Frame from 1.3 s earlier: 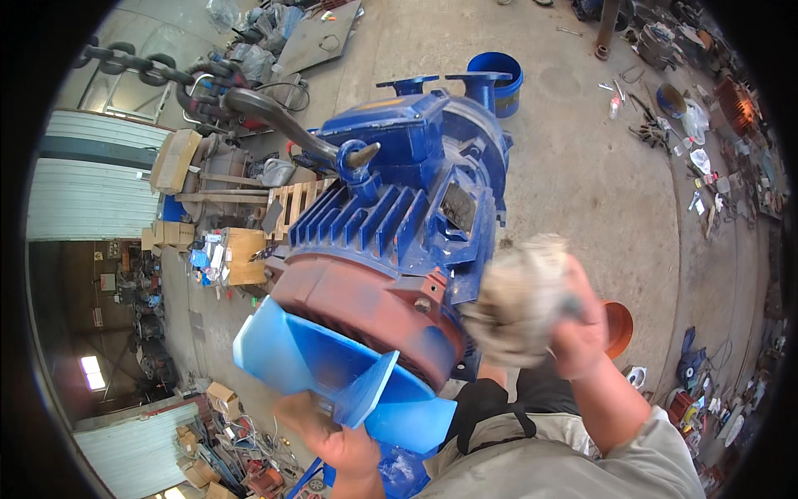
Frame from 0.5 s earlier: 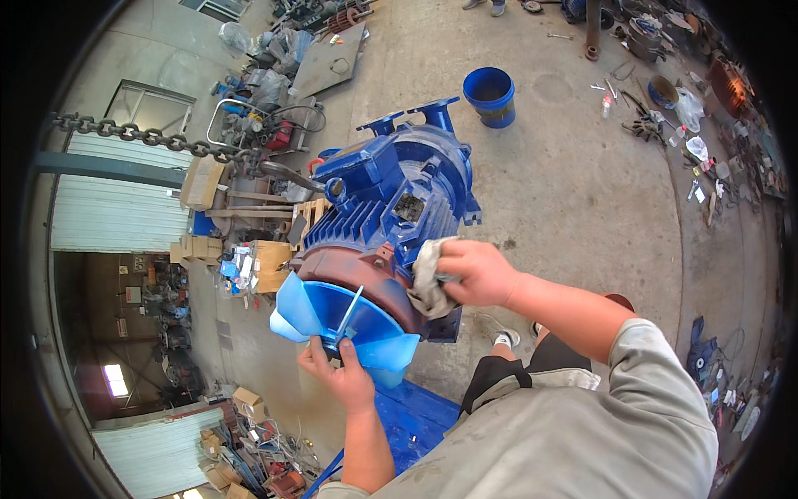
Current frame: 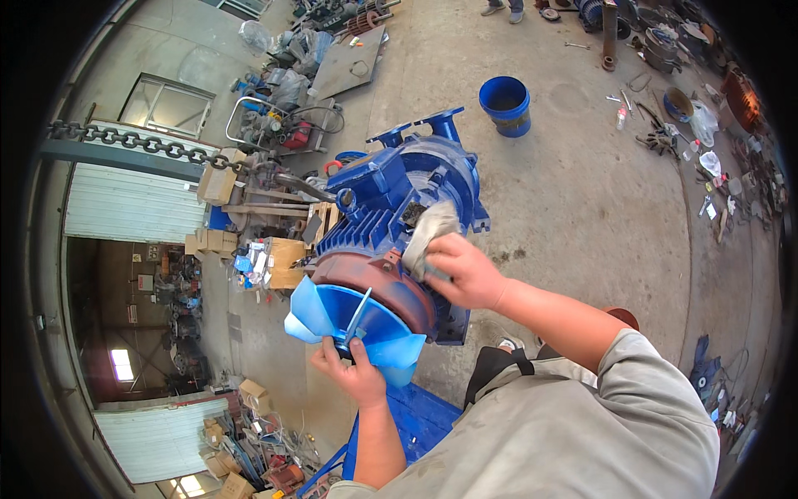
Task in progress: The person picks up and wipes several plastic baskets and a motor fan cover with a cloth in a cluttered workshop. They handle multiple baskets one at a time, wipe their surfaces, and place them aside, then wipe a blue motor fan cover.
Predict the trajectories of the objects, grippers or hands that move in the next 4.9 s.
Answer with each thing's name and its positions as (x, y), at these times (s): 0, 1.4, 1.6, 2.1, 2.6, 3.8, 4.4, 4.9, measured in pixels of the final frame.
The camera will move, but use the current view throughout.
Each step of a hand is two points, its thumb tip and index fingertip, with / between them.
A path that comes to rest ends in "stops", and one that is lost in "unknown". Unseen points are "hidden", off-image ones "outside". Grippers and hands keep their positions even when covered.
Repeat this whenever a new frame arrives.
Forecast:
dirty grey work glove used as a rag: (429, 237) (434, 228) (419, 240) (622, 365) (588, 405) (718, 293) hidden hidden
blue pump motor with light blue fan: (384, 237) (393, 231) (415, 220) (426, 235) (414, 232) hidden hidden hidden
left hand: (354, 341)/(328, 333) (356, 341)/(328, 336) (337, 325)/(316, 319) (342, 328)/(301, 318) (337, 315)/(318, 297) (569, 152)/(560, 145) unknown
right hand: (429, 281)/(427, 267) (441, 263)/(432, 254) (429, 267)/(424, 260) (628, 354)/(636, 359) (609, 403)/(607, 403) (728, 287)/(725, 296) unknown

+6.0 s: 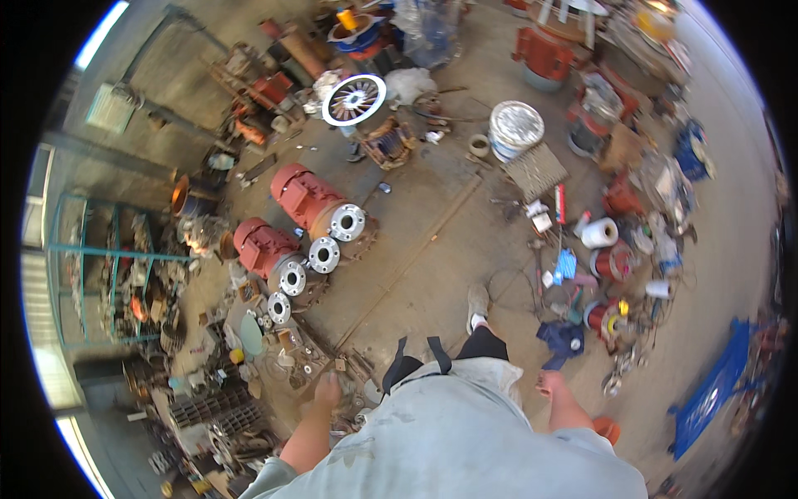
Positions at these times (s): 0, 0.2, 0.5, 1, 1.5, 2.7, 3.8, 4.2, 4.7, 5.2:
dirty grey work glove used as a rag: (334, 372) (346, 413) (383, 424) (426, 435) (376, 427) (256, 409) (164, 342) (141, 315) (133, 316) (123, 312)
left hand: (332, 372)/(330, 374) (340, 405)/(339, 407) (380, 439)/(382, 444) (422, 437)/(432, 441) (380, 435)/(398, 444) (255, 404)/(260, 409) (161, 349)/(164, 349) (140, 328)/(142, 328) (131, 318)/(133, 316) (121, 313)/(122, 314)
right hand: (539, 380)/(540, 380) (563, 302)/(565, 302) (536, 213)/(536, 215) (459, 267)/(467, 266) (418, 258)/(426, 258) (246, 270)/(250, 272) (197, 257)/(201, 256) (134, 269)/(136, 268) (115, 274)/(115, 268) (119, 275)/(119, 270)

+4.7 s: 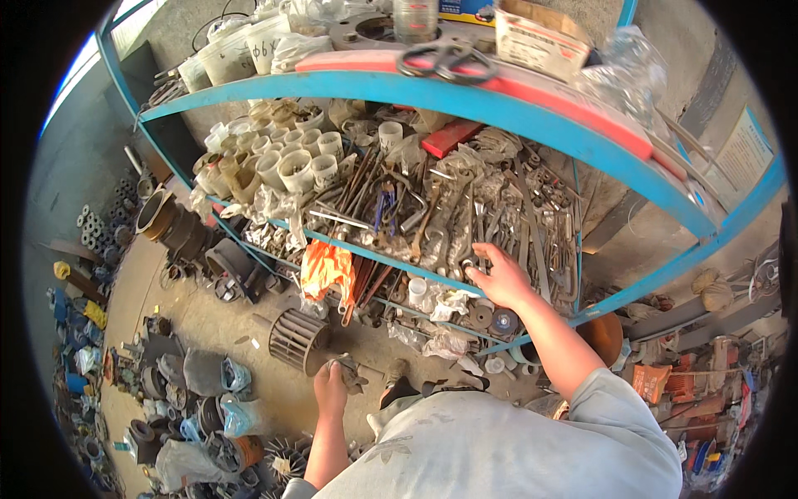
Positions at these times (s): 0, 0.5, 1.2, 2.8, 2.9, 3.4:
dirty grey work glove used as a rag: (349, 373) (336, 333) (387, 248) (566, 480) (569, 484) outside
long dark metal rod: hidden hidden (433, 229) (575, 478) (575, 486) outside
left hand: (335, 364)/(343, 364) (321, 316)/(320, 318) (391, 258)/(380, 233) (600, 490)/(595, 491) (603, 492)/(599, 492) outside
right hand: (468, 272)/(475, 247) (437, 245)/(446, 230) (420, 253)/(445, 231) (547, 477)/(552, 473) (547, 484)/(549, 480) outside

